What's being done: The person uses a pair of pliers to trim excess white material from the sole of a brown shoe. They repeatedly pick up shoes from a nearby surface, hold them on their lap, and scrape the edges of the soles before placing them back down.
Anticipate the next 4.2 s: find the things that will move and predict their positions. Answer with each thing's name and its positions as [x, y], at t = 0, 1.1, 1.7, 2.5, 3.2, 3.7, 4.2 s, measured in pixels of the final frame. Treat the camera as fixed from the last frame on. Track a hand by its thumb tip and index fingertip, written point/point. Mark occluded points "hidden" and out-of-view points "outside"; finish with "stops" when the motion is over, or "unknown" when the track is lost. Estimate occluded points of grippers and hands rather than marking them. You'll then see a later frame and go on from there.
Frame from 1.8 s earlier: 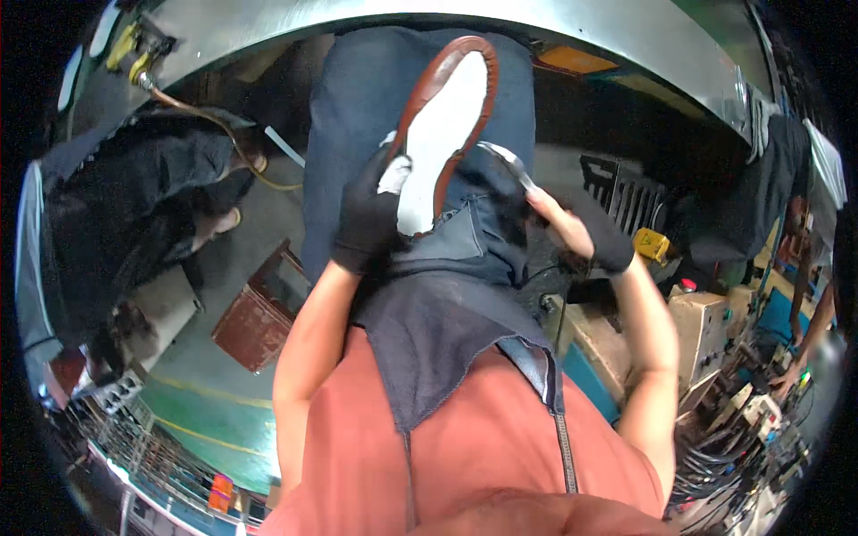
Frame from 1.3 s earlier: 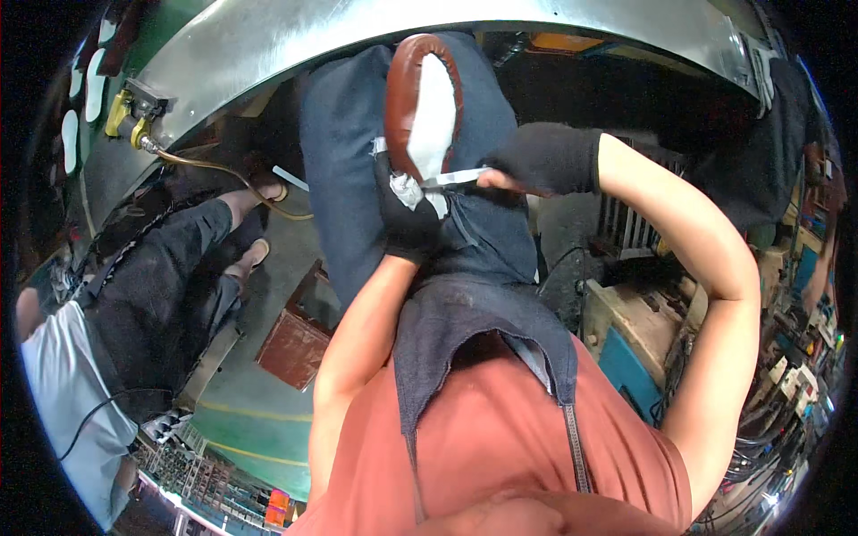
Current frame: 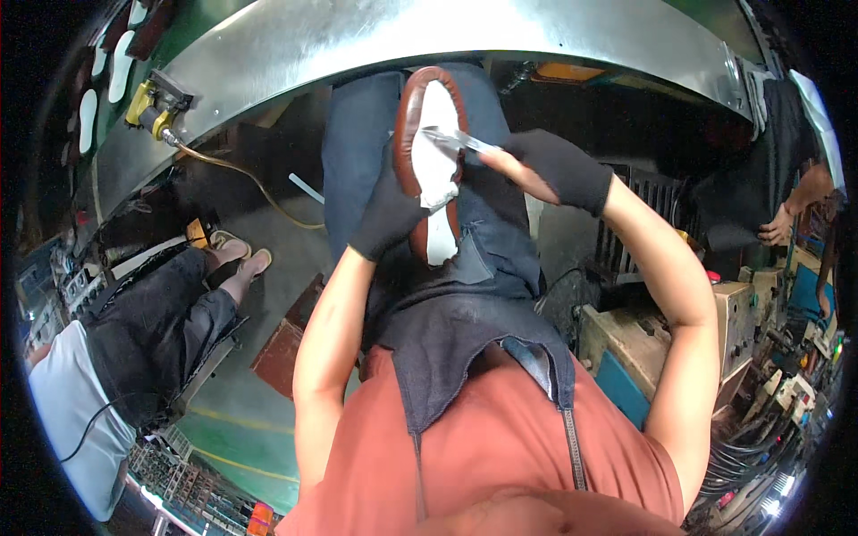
metal pliers: [466, 142] [483, 148] [496, 163] [456, 196] [485, 329] [494, 330] [496, 139]
brown shoe with white sole: [432, 158] outside outside outside hidden hidden hidden
brown shoe with white sole: hidden outside [356, 194] [425, 184] [438, 270] [441, 280] [453, 166]
left hand: [454, 195]/[426, 138] outside [268, 179]/[263, 153] [365, 107]/[436, 121] [446, 278]/[459, 233] [429, 238]/[440, 207] [445, 159]/[428, 130]
right hand: [485, 165]/[506, 170] [487, 154]/[481, 147] [506, 170]/[488, 198] [463, 220]/[447, 255] [484, 335]/[479, 309] [491, 330]/[487, 304] [511, 136]/[493, 173]

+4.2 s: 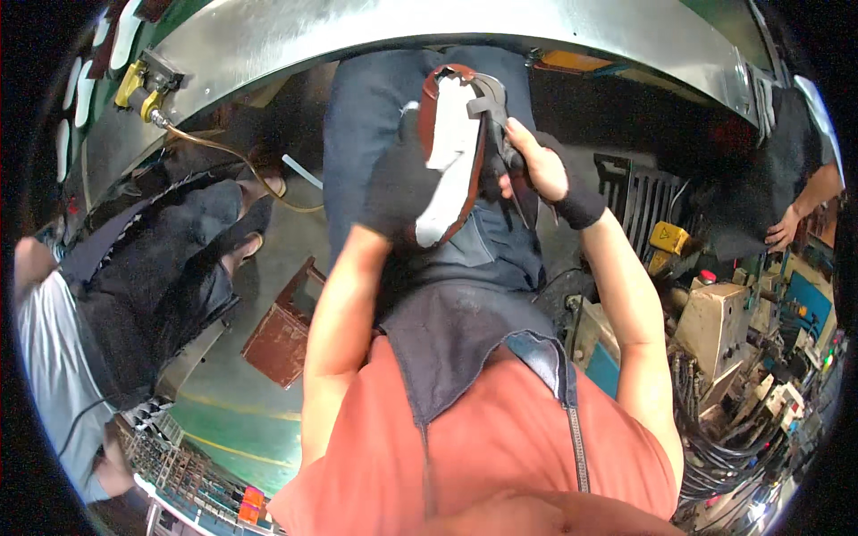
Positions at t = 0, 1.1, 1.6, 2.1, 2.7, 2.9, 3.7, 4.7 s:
metal pliers: [496, 123] [530, 132] [497, 198] [477, 179] [489, 188] [477, 189] [505, 191] [481, 160]
brown shoe with white sole: [449, 150] [450, 122] [445, 154] [447, 138] [449, 139] [454, 145] [453, 134] [448, 134]
left hand: [441, 142]/[424, 112] [461, 121]/[435, 78] [424, 212]/[431, 202] [453, 197]/[429, 163] [459, 207]/[430, 164] [457, 217]/[430, 168] [464, 207]/[430, 166] [440, 199]/[413, 158]
right hand: [511, 120]/[492, 158] [557, 147]/[584, 142] [510, 210]/[515, 229] [496, 201]/[507, 214] [503, 209]/[513, 215] [493, 206]/[504, 207] [510, 206]/[529, 210] [500, 174]/[518, 163]

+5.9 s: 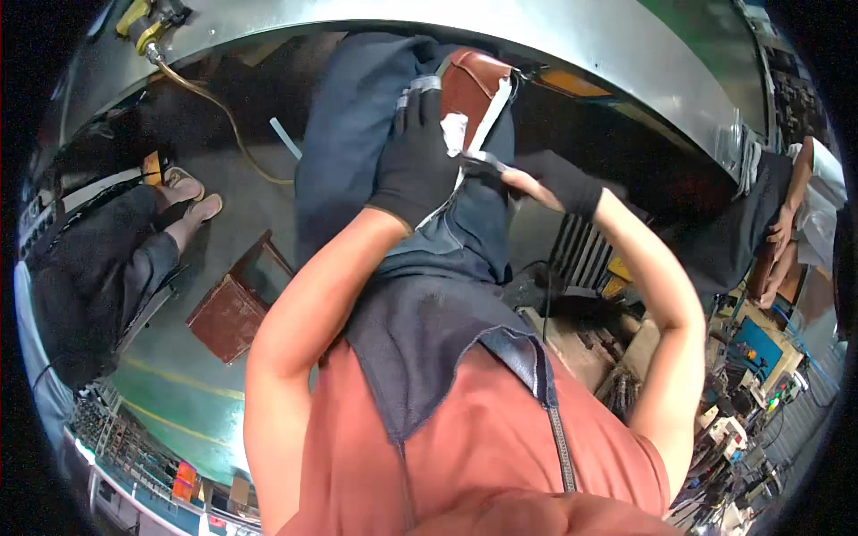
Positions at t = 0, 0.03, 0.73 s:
metal pliers: [489, 165] [491, 167] [506, 144]
brown shoe with white sole: [465, 121] [464, 123] [451, 153]
left hand: [453, 132]/[427, 90] [459, 129]/[431, 86] [448, 112]/[441, 80]
right hand: [502, 178]/[513, 183] [509, 181]/[518, 193] [524, 162]/[537, 170]

